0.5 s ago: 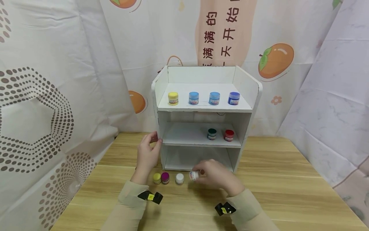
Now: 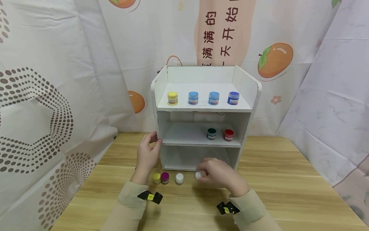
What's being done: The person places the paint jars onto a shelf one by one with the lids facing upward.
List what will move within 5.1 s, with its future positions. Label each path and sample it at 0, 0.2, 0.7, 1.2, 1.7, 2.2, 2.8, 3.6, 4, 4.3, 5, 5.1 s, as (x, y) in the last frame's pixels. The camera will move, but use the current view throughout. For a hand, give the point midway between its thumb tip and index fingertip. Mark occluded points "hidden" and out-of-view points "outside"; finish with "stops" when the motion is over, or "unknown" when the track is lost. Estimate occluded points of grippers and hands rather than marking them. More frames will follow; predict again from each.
white paint jar: (200, 175) (202, 178) (202, 184) stops
right hand: (201, 178) (203, 181) (207, 187) (206, 190) (204, 180) (205, 183) (206, 187) (204, 186) (205, 187) stops

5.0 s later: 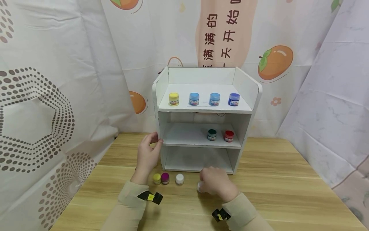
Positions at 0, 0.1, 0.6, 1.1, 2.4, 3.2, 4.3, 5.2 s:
white paint jar: (201, 187) (201, 187) (201, 185) (201, 171) (200, 148) (196, 134) (192, 134) (192, 134)
right hand: (207, 189) (207, 189) (207, 187) (204, 173) (205, 148) (198, 134) (196, 137) (195, 135)

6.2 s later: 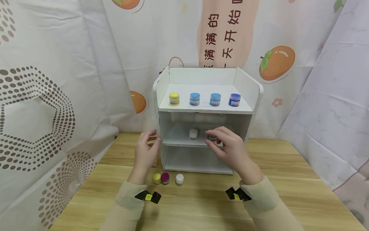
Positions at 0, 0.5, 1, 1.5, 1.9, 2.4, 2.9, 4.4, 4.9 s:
left hand: (161, 135) (162, 134) (172, 140) (178, 148) (186, 160) (188, 166) (187, 172) (187, 184) (188, 183)
right hand: (210, 138) (248, 132) (257, 132) (251, 136) stops

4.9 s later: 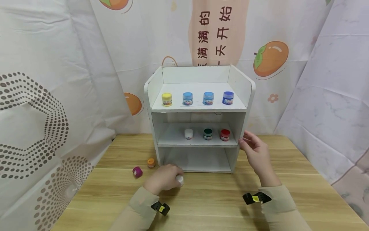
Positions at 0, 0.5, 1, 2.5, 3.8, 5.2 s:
white paint jar: (180, 180) (182, 173) (184, 164) (171, 140) (172, 134) (172, 134)
left hand: (185, 183) (188, 175) (189, 165) (175, 140) (172, 136) (175, 134)

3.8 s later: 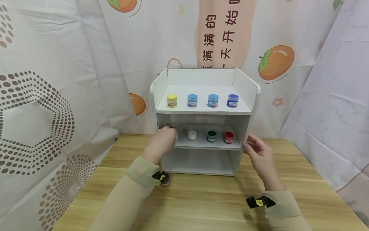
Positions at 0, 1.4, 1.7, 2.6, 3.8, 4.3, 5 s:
left hand: (176, 138) (179, 135) (181, 134) (175, 151) (170, 163) (169, 171) (168, 181)

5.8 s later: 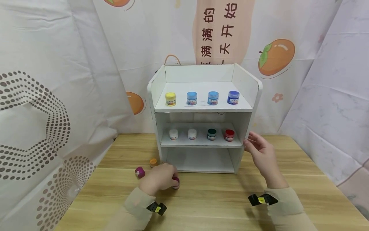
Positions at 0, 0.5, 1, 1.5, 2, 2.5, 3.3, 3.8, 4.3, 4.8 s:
purple paint jar: (175, 183) (177, 183) (178, 184) (178, 183) (178, 183) (178, 184) (176, 173) (188, 169) (207, 166) (219, 165)
left hand: (179, 186) (179, 186) (182, 187) (182, 187) (181, 187) (182, 186) (180, 176) (193, 170) (211, 166) (223, 166)

